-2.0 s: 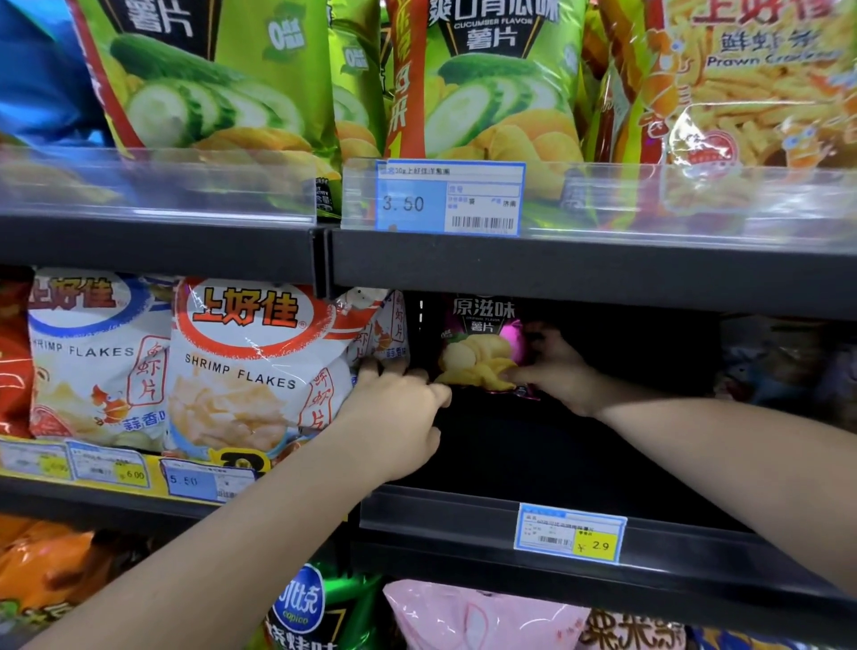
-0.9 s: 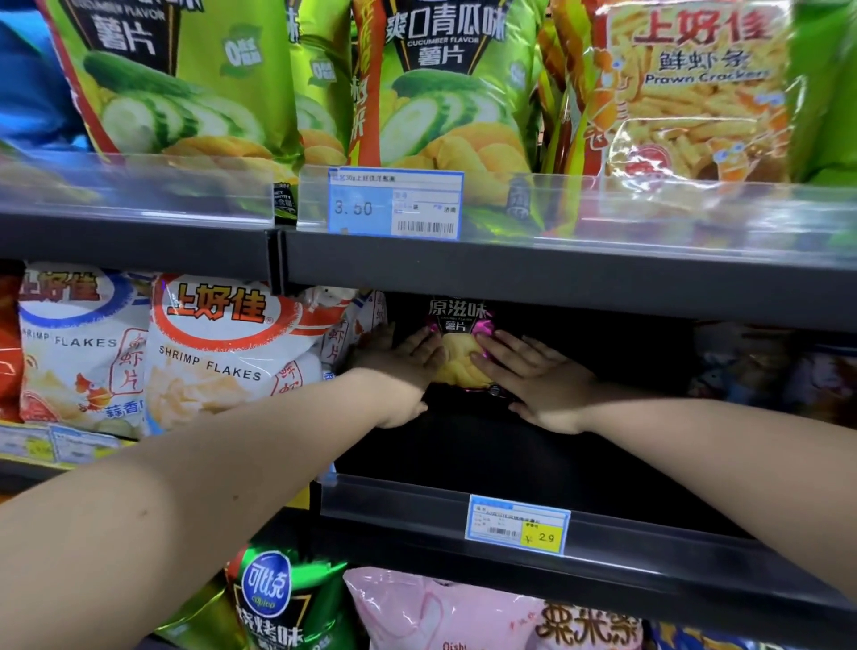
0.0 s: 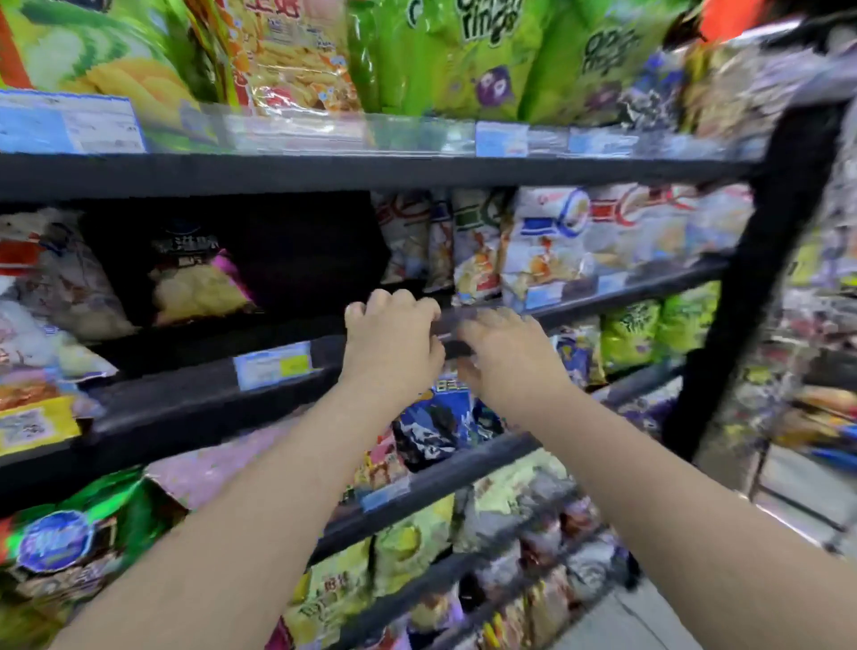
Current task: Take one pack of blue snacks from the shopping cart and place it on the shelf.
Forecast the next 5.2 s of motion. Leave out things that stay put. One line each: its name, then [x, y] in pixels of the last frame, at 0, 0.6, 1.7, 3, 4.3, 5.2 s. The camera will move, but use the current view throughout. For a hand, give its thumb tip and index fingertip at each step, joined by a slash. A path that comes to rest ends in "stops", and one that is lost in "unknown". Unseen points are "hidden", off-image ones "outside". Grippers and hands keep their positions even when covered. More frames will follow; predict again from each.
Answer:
left hand: [438, 334]/[435, 311] outside outside outside outside outside
right hand: [461, 356]/[462, 334] outside outside outside outside outside

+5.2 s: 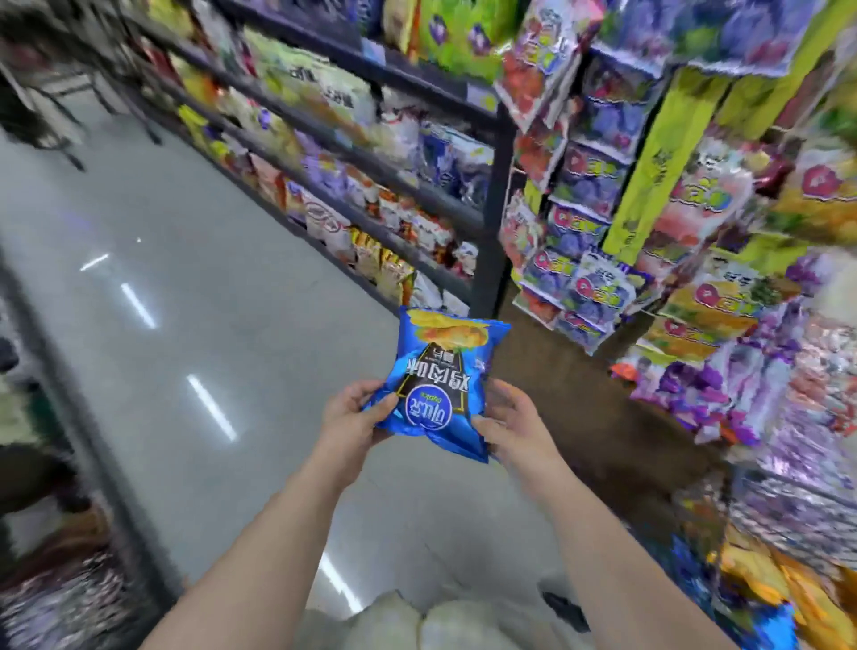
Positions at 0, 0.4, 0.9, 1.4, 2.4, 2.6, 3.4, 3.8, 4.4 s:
blue chip bag: [441, 382] [305, 359] [224, 185] [118, 85] outside outside outside outside outside
left hand: [394, 404]/[393, 391] [243, 359]/[252, 351] [113, 157]/[139, 159] [118, 74]/[93, 84] outside outside outside outside outside
right hand: [464, 424]/[487, 388] [349, 312]/[346, 319] [257, 166]/[259, 171] [160, 97]/[163, 94] outside outside outside outside outside

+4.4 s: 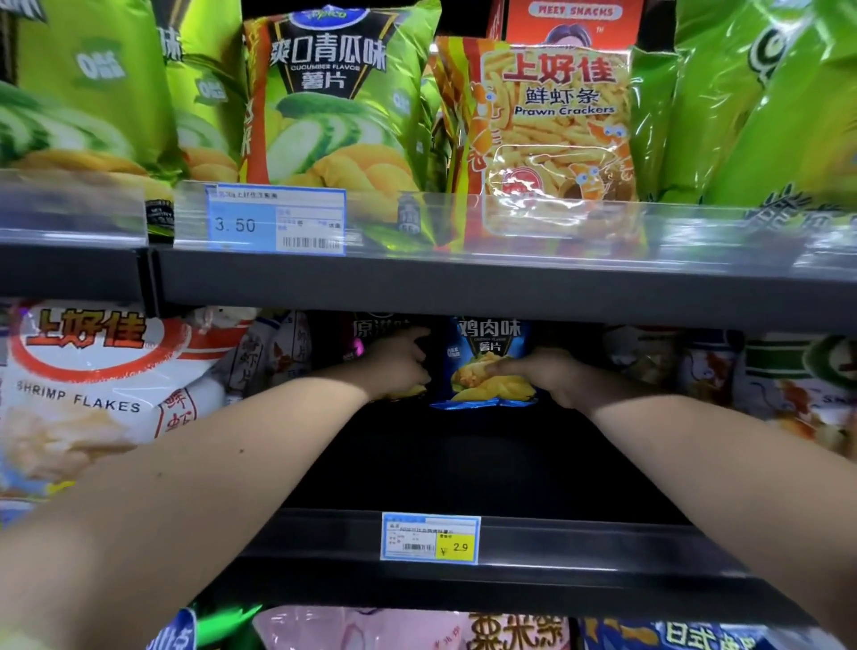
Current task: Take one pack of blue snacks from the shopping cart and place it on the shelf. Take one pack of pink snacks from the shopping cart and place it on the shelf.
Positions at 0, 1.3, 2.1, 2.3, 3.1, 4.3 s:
blue chip bag: [487, 362] [515, 375] hidden hidden hidden hidden
left hand: [426, 381]/[424, 333] [639, 469]/[621, 425] unknown
right hand: [478, 374]/[502, 366] [680, 486]/[662, 437] unknown

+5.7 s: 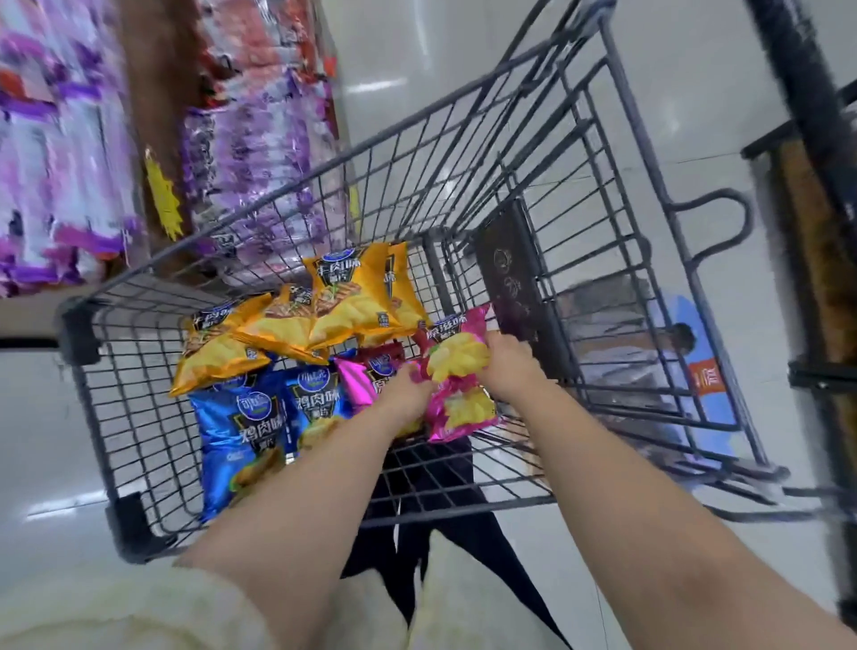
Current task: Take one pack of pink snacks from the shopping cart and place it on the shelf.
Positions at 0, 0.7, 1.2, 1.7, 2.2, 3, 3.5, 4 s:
pink chip bag: [455, 348] [465, 362] [189, 388] outside outside hidden hidden hidden
left hand: [437, 384]/[420, 370] [423, 389]/[416, 363] [101, 451]/[120, 443] outside outside unknown
right hand: [478, 370]/[488, 349] [475, 339]/[494, 350] [208, 429]/[234, 344] outside outside unknown

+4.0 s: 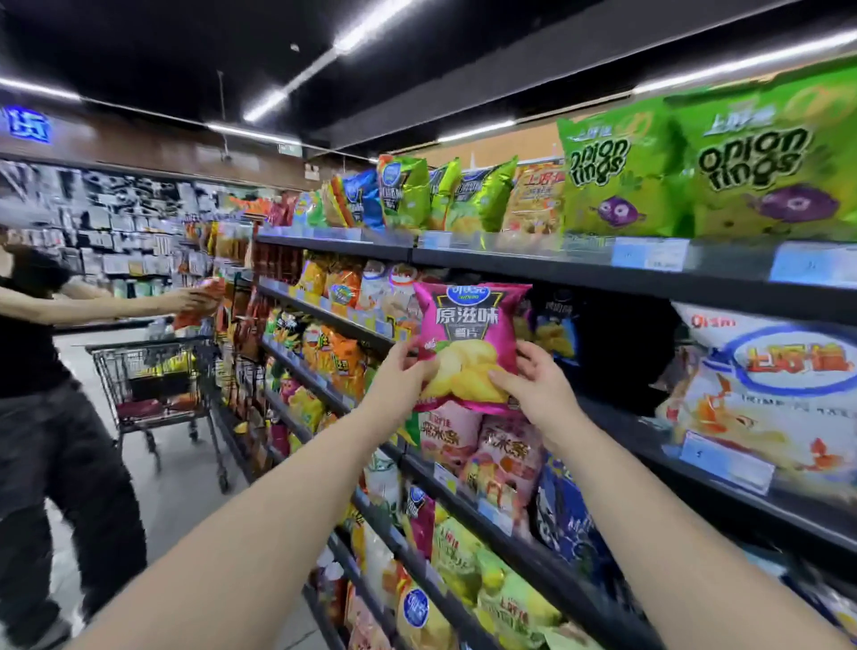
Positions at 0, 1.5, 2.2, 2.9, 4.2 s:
pink chip bag: [467, 344] [484, 314] [476, 300] hidden hidden
left hand: [435, 357]/[423, 338] [483, 321]/[478, 299] [490, 321]/[504, 310] [735, 541]/[785, 539] unknown
right hand: [483, 375]/[503, 344] [489, 328]/[511, 312] [504, 332]/[513, 320] [746, 607]/[816, 596] unknown

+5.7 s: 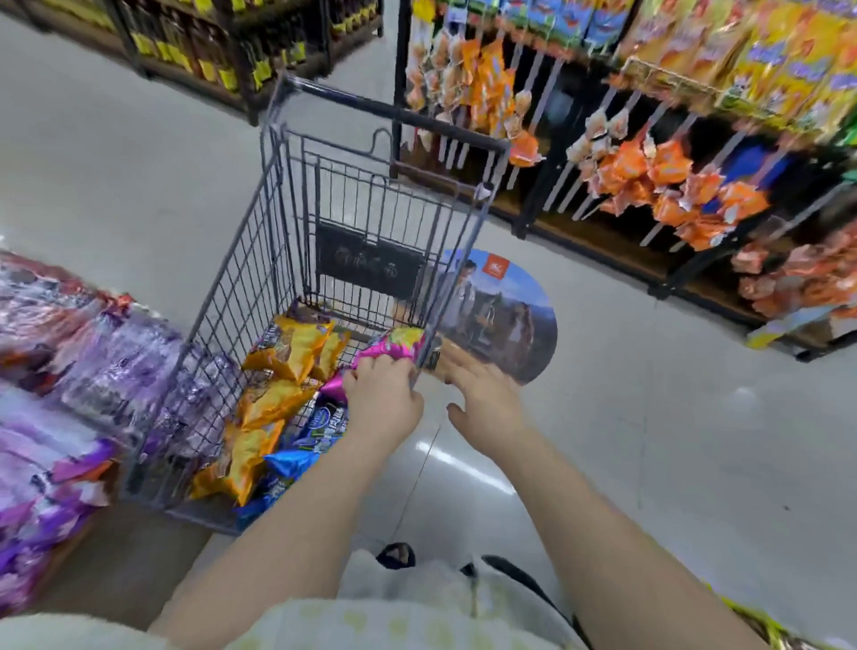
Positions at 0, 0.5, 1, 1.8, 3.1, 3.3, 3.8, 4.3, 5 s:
pink chip bag: [336, 386] [336, 386] [364, 359] [366, 374] outside outside hidden hidden hidden
left hand: [410, 392]/[411, 371] [343, 337]/[334, 330] [370, 366]/[356, 377] [378, 372]/[370, 392] outside unknown
right hand: [448, 406]/[439, 373] [383, 315]/[374, 311] [376, 346]/[370, 347] [373, 361]/[378, 369] outside outside unknown

